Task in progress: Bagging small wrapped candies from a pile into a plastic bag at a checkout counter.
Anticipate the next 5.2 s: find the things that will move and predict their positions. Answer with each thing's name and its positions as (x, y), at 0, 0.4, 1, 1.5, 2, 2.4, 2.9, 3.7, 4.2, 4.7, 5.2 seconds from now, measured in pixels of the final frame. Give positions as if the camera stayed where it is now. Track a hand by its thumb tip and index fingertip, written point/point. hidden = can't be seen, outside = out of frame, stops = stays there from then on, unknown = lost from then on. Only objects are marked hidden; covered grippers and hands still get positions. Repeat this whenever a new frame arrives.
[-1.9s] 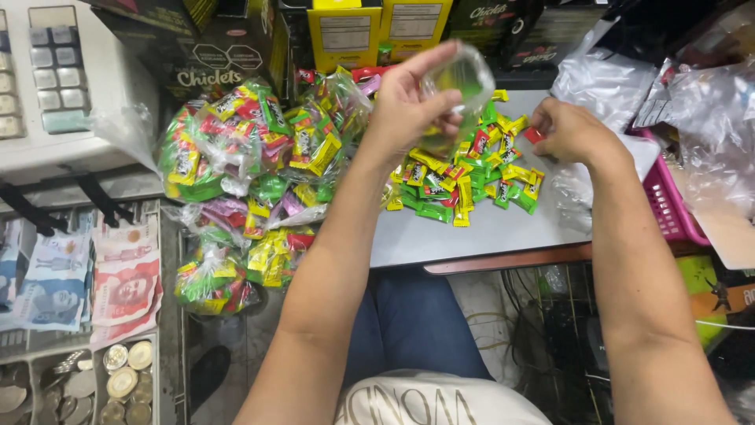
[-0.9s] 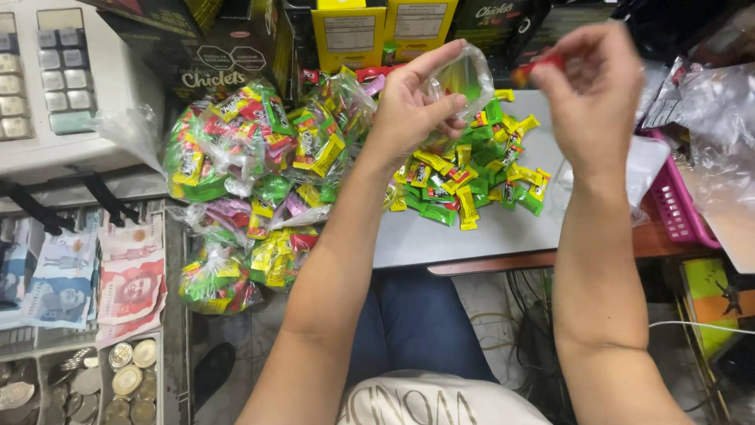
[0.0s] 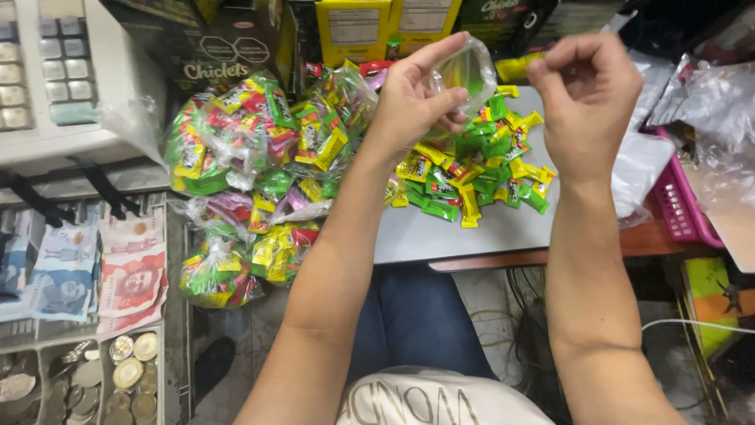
clear plastic bag of candies: (458, 92) (455, 91) (449, 100) (451, 88) (452, 89) (456, 90) (464, 84) (453, 70) (434, 123) (401, 166) (440, 294)
yellow wrapped candy: (518, 67) (465, 78) hidden hidden hidden hidden hidden hidden hidden hidden hidden
green wrapped candy: hidden hidden hidden hidden (500, 134) (521, 75) hidden hidden hidden hidden hidden
left hand: (465, 101)/(461, 33) (464, 96)/(458, 34) (460, 101)/(465, 40) (455, 94)/(455, 34) (457, 94)/(457, 36) (459, 97)/(462, 38) (452, 73)/(461, 33) (466, 65)/(506, 92) (470, 149)/(484, 174) (431, 212)/(444, 218) (431, 274)/(447, 272)
right hand: (525, 66)/(542, 65) (475, 156)/(470, 134) (459, 90)/(455, 91) (474, 193)/(476, 172) (508, 155)/(506, 145) (533, 93)/(545, 101) (453, 108)/(463, 36) (445, 132)/(468, 151) (545, 181)/(543, 199) (466, 235)/(461, 228) (461, 279)/(456, 278)

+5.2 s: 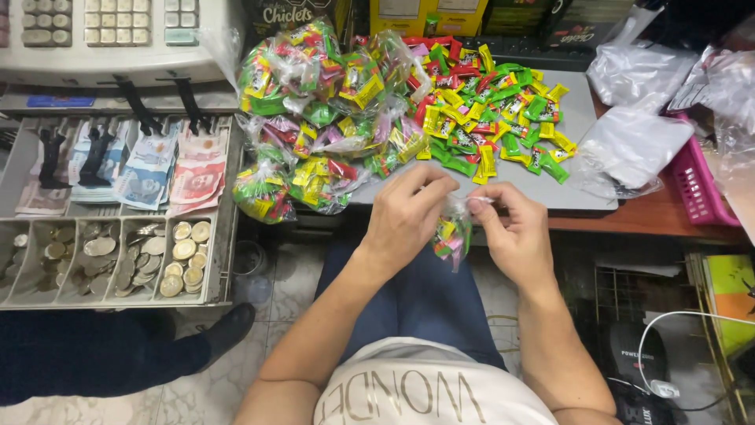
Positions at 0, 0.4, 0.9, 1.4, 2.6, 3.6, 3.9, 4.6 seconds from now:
clear plastic bag of candies: (452, 233) (460, 239) (457, 227) (463, 212) (442, 216) (378, 39) stops
left hand: (444, 188)/(457, 186) (451, 206)/(473, 193) (446, 199)/(454, 196) (460, 210)/(454, 214) (439, 193)/(439, 192) (383, 137)/(383, 119) (461, 163)/(466, 150) (599, 170)/(622, 143)
right hand: (470, 202)/(466, 200) (471, 199)/(484, 193) (453, 210)/(476, 208) (464, 206)/(482, 214) (445, 238)/(455, 174) (404, 113)/(404, 83) (527, 169)/(530, 155) (622, 181)/(616, 166)

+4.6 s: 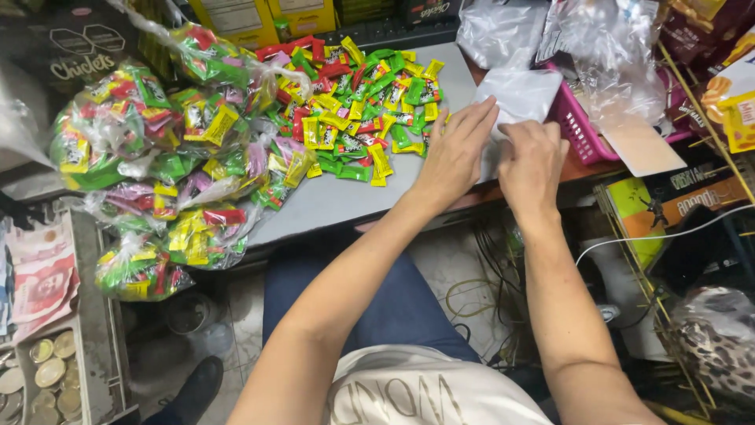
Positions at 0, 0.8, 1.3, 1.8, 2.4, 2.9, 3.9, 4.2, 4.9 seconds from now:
clear plastic bag: hidden (510, 99) (509, 106) (508, 105) (481, 148) (432, 270) (381, 234) (373, 231) (369, 250)
left hand: (484, 140)/(496, 110) (487, 148)/(497, 123) (490, 154)/(491, 142) (477, 149)/(493, 132) (490, 161)/(486, 129) (401, 214)/(382, 148) (300, 226)/(293, 200) (299, 230)/(278, 219) (360, 247)/(331, 236)
right hand: (508, 145)/(499, 132) (504, 120)/(506, 119) (497, 124)/(504, 119) (503, 130)/(512, 122) (485, 184)/(521, 185) (425, 211)/(447, 194) (459, 183)/(461, 177) (454, 192)/(465, 181) (376, 250)/(392, 247)

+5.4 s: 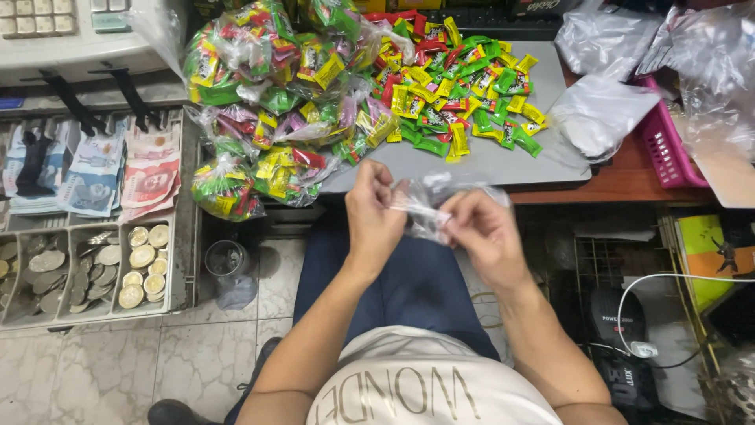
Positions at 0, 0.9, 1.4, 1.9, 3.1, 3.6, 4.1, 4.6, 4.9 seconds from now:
clear plastic bag: (434, 207) (440, 200) (438, 155) (453, 112) (448, 87) (459, 72) (457, 44) (440, 41) (446, 27)
green wrapped candy: hidden hidden hidden hidden (508, 88) (521, 46) hidden hidden hidden
red wrapped candy: hidden hidden hidden hidden hidden hidden (457, 124) (499, 91) (515, 36)
left hand: (403, 187)/(391, 185) (436, 223)/(465, 203) (402, 135)/(439, 122) (430, 105)/(460, 76) (442, 87)/(466, 43) (464, 65)/(480, 24) (464, 38)/outside (448, 26)/outside (455, 30)/outside
right hand: (443, 224)/(460, 223) (441, 251)/(433, 226) (455, 149)/(459, 122) (455, 116)/(463, 93) (498, 95)/(503, 81) (521, 65)/(521, 63) (443, 132)/(465, 120) (490, 94)/(506, 82) (509, 39)/(539, 25)

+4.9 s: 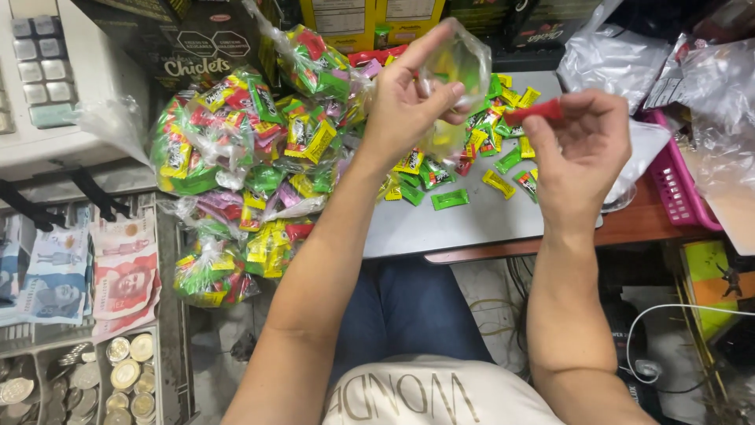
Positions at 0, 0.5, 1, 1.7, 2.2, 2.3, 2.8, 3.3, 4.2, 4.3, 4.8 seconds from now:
clear plastic bag: (451, 91) (456, 102) (461, 110) (458, 109) (460, 113) (463, 108) (436, 104) (430, 102) (389, 76) (398, 77) (420, 86)
green wrapped candy: hidden hidden hidden hidden hidden hidden (491, 131) (514, 71) hidden hidden hidden
yellow wrapped candy: hidden hidden hidden hidden hidden hidden hidden hidden hidden (454, 83) (427, 49)
left hand: (461, 94)/(448, 25) (466, 106)/(465, 39) (463, 122)/(477, 62) (463, 121)/(474, 60) (463, 125)/(472, 62) (465, 124)/(476, 58) (448, 95)/(446, 29) (432, 96)/(449, 35) (377, 53)/outside (390, 52)/outside (414, 84)/(433, 8)
right hand: (526, 115)/(562, 104) (473, 148)/(476, 132) (520, 108)/(521, 110) (491, 149)/(498, 137) (514, 92)/(517, 85) (492, 122)/(500, 109) (482, 138)/(484, 119) (494, 88)/(527, 88) (455, 103)/(446, 92) (464, 93)/(461, 92) (427, 63)/(428, 59)

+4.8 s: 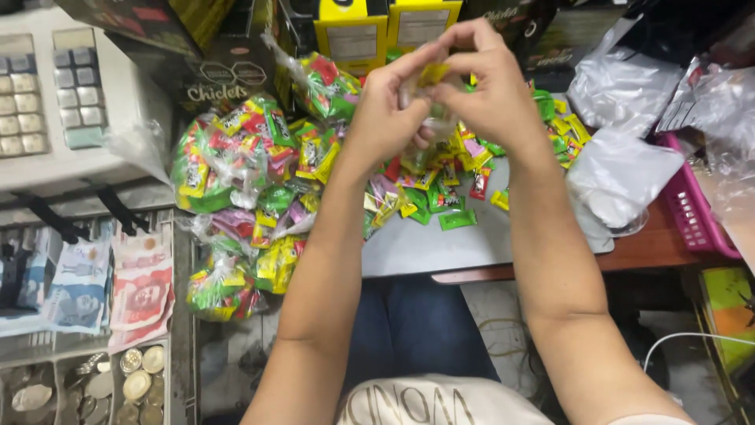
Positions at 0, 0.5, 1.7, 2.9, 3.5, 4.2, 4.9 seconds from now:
clear plastic bag: (427, 109) (371, 51) (344, 36) (411, 54) (414, 69) (402, 58) (385, 16)
red wrapped candy: hidden hidden hidden hidden hidden (448, 50) outside
left hand: (421, 106)/(440, 36) (359, 51)/outside (329, 38)/outside (409, 54)/outside (415, 78)/(409, 13) (407, 71)/(392, 2) (387, 3)/outside
right hand: (434, 87)/(435, 83) (378, 103)/(370, 80) (379, 109)/(368, 73) (426, 116)/(424, 105) (463, 20)/(480, 34) (452, 62)/(453, 49) (408, 111)/(390, 94)

